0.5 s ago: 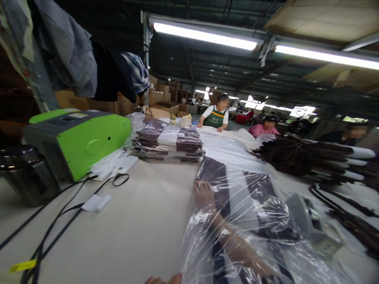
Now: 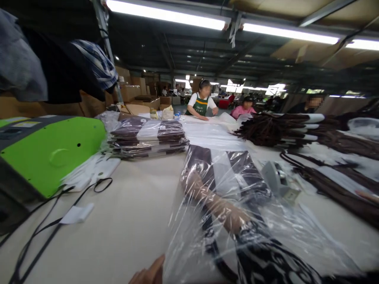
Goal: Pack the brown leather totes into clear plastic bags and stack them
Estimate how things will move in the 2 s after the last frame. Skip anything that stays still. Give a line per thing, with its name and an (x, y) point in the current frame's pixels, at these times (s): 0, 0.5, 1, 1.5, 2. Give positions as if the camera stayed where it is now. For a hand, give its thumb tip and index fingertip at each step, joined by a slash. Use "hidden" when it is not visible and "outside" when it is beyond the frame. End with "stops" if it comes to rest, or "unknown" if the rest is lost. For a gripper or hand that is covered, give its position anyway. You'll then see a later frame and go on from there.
brown leather tote with white paper band: (225, 179) (228, 181) (236, 181) (231, 179) (229, 177)
clear plastic bag: (230, 205) (236, 213) (240, 210) (236, 208) (234, 207)

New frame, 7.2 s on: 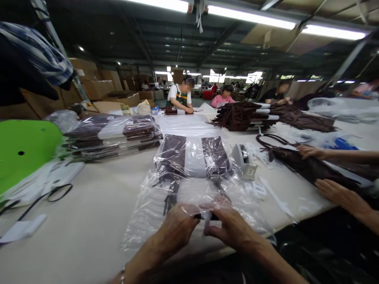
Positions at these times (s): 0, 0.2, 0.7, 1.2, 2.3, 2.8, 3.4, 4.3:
brown leather tote with white paper band: (194, 162) (193, 163) (194, 162) (194, 164) (196, 160) (197, 170) (199, 174) (197, 163)
clear plastic bag: (194, 189) (195, 191) (195, 189) (195, 190) (195, 186) (197, 179) (199, 179) (199, 190)
left hand: (196, 219)/(202, 219) (197, 212)/(201, 211) (201, 227)/(196, 222) (198, 234)/(196, 229) (138, 200)/(139, 180) (171, 159)/(166, 154) (178, 147)/(174, 142) (174, 231)/(180, 198)
right hand: (211, 231)/(203, 212) (218, 222)/(210, 196) (199, 209)/(202, 220) (194, 212)/(197, 215) (233, 195)/(228, 179) (213, 157)/(217, 154) (211, 146)/(215, 143) (234, 190)/(232, 192)

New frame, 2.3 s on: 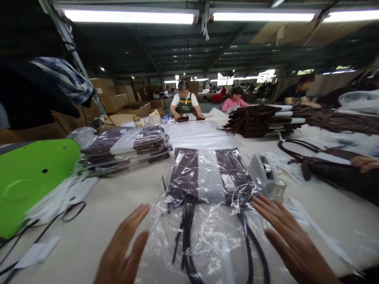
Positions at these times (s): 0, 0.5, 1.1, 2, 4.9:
brown leather tote with white paper band: (209, 180) (210, 186) (213, 190) (211, 180) (207, 200)
clear plastic bag: (210, 213) (211, 197) (213, 195) (215, 214) (214, 227)
left hand: (145, 234)/(146, 208) (182, 174)/(176, 167) (189, 159)/(184, 153) (188, 272)/(193, 226) outside
right hand: (261, 231)/(251, 207) (228, 171)/(233, 166) (225, 156)/(229, 153) (259, 220)/(257, 221) unknown

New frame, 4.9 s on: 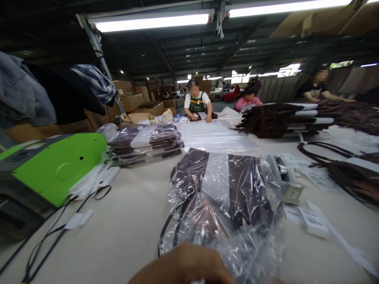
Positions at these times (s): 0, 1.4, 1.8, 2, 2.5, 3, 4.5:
brown leather tote with white paper band: (216, 188) (209, 200) (211, 202) (209, 204) (210, 202) (206, 192) (218, 196)
clear plastic bag: (222, 213) (219, 236) (218, 235) (217, 233) (218, 222) (210, 215) (228, 224)
left hand: outside/(230, 270) (163, 205)/(162, 212) outside/(199, 274) (190, 245)/(195, 219) (174, 205)/(173, 186) (171, 206)/(179, 193) (184, 209)/(179, 216)

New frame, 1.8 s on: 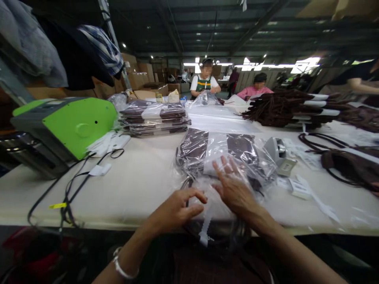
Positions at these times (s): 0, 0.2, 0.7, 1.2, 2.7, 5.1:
clear plastic bag: (222, 180) (220, 181) (221, 176) (215, 170) (229, 177) (230, 173)
left hand: (202, 204)/(206, 200) (196, 189)/(201, 173) (183, 163)/(182, 149) (181, 163)/(188, 154) (193, 164)/(188, 170) (226, 142)/(222, 144)
right hand: (215, 184)/(213, 166) (218, 157)/(221, 136) (189, 178)/(181, 178) (199, 151)/(200, 151) (201, 177)/(196, 178) unknown

